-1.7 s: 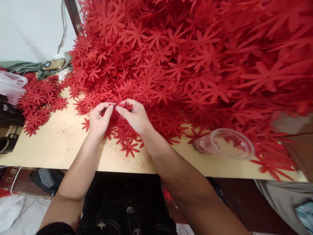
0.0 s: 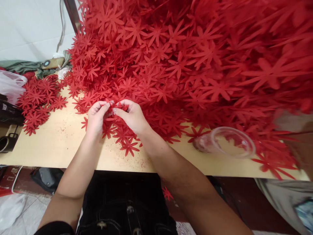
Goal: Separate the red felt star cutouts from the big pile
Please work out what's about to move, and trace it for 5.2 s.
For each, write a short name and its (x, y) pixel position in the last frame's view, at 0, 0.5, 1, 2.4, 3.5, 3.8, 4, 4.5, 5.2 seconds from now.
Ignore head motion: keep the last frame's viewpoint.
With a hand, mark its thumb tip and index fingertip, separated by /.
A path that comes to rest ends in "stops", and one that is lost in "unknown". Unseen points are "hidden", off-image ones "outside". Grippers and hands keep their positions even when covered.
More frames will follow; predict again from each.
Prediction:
stack of red felt star cutouts: (112, 107) (117, 103) (116, 102) (120, 101) (115, 106) (116, 99) (119, 100) (117, 105) (112, 103)
red felt star cutout: hidden (87, 95) (99, 98) hidden hidden hidden hidden hidden hidden
left hand: (111, 104)/(108, 106) (84, 96)/(82, 97) (98, 97)/(93, 96) (96, 96)/(92, 99) (115, 102)/(104, 109) (97, 96)/(92, 99) (100, 99)/(94, 93) (118, 105)/(118, 105) (107, 98)/(104, 104)
right hand: (113, 110)/(117, 109) (119, 103)/(123, 106) (116, 102)/(124, 107) (116, 101)/(120, 98) (111, 106)/(116, 107) (119, 97)/(122, 101) (116, 102)/(120, 98) (113, 104)/(114, 107) (111, 105)/(117, 105)

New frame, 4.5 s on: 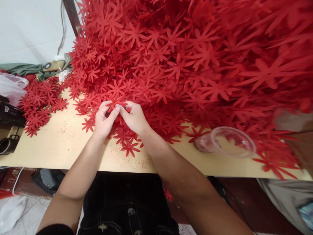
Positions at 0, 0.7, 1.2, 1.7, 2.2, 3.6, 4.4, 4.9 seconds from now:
left hand: (118, 106)/(118, 106) (107, 100)/(104, 106) (116, 106)/(110, 99) (115, 105)/(111, 103) (114, 103)/(108, 110) unknown
right hand: (113, 105)/(114, 108) (111, 106)/(117, 106) (115, 103)/(120, 107) (116, 103)/(118, 106) (113, 107)/(113, 104) (118, 99)/(122, 108) (113, 106)/(116, 103) (121, 97)/(127, 107)

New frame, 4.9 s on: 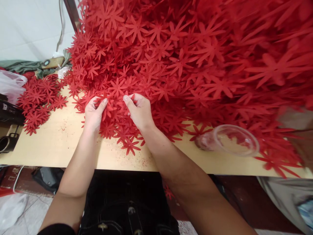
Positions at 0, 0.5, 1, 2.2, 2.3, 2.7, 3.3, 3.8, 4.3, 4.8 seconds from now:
stack of red felt star cutouts: (114, 102) (117, 105) (114, 101) (103, 97) (107, 99) (112, 101) (101, 105) (107, 103) hidden hidden
red felt star cutout: hidden hidden hidden hidden hidden hidden hidden (114, 89) (101, 90) (100, 94)
left hand: (108, 99)/(104, 97) (119, 104)/(115, 102) (109, 99)/(106, 99) (103, 96)/(100, 98) (110, 98)/(105, 98) (115, 100)/(113, 104) (105, 97)/(103, 103) (105, 98)/(104, 99) (104, 98)/(103, 98) (98, 94)/(97, 101)

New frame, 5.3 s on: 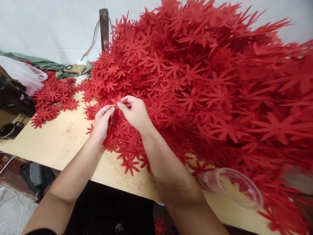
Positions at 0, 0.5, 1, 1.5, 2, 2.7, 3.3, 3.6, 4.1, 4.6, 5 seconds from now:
red felt star cutout: hidden hidden (118, 102) (120, 109) hidden hidden hidden hidden hidden hidden hidden
red felt star cutout: hidden hidden hidden (134, 95) (112, 107) hidden hidden hidden hidden hidden hidden
red felt star cutout: hidden hidden hidden hidden hidden (126, 100) (114, 103) (112, 102) (110, 107) hidden hidden
red felt star cutout: hidden hidden hidden hidden hidden hidden hidden (141, 97) (119, 102) hidden hidden
left hand: (115, 107)/(115, 108) (117, 107)/(114, 103) (120, 106)/(116, 107) (118, 109)/(113, 101) (113, 104)/(107, 104) (109, 103)/(106, 95) (107, 101)/(107, 104) (110, 101)/(106, 106) (116, 104)/(108, 112) (108, 106)/(103, 100) (126, 108)/(120, 98)
right hand: (117, 103)/(119, 106) (127, 96)/(132, 89) (119, 103)/(120, 105) (133, 89)/(136, 100) (112, 107)/(116, 109) (127, 98)/(129, 100) (119, 103)/(122, 102) (131, 96)/(132, 92) (112, 107)/(117, 104) (140, 86)/(142, 101) (139, 86)/(137, 100)

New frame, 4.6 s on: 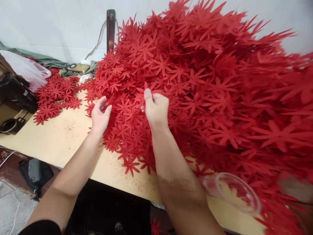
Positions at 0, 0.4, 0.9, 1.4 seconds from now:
red felt star cutout: (145, 97) (142, 101) (168, 91) hidden
left hand: (111, 106)/(107, 99) (130, 109)/(124, 98) (121, 109)/(115, 98) (122, 138)/(115, 111)
right hand: (145, 88)/(145, 103) (143, 88)/(140, 102) (160, 85)/(158, 86) (136, 143)/(159, 115)

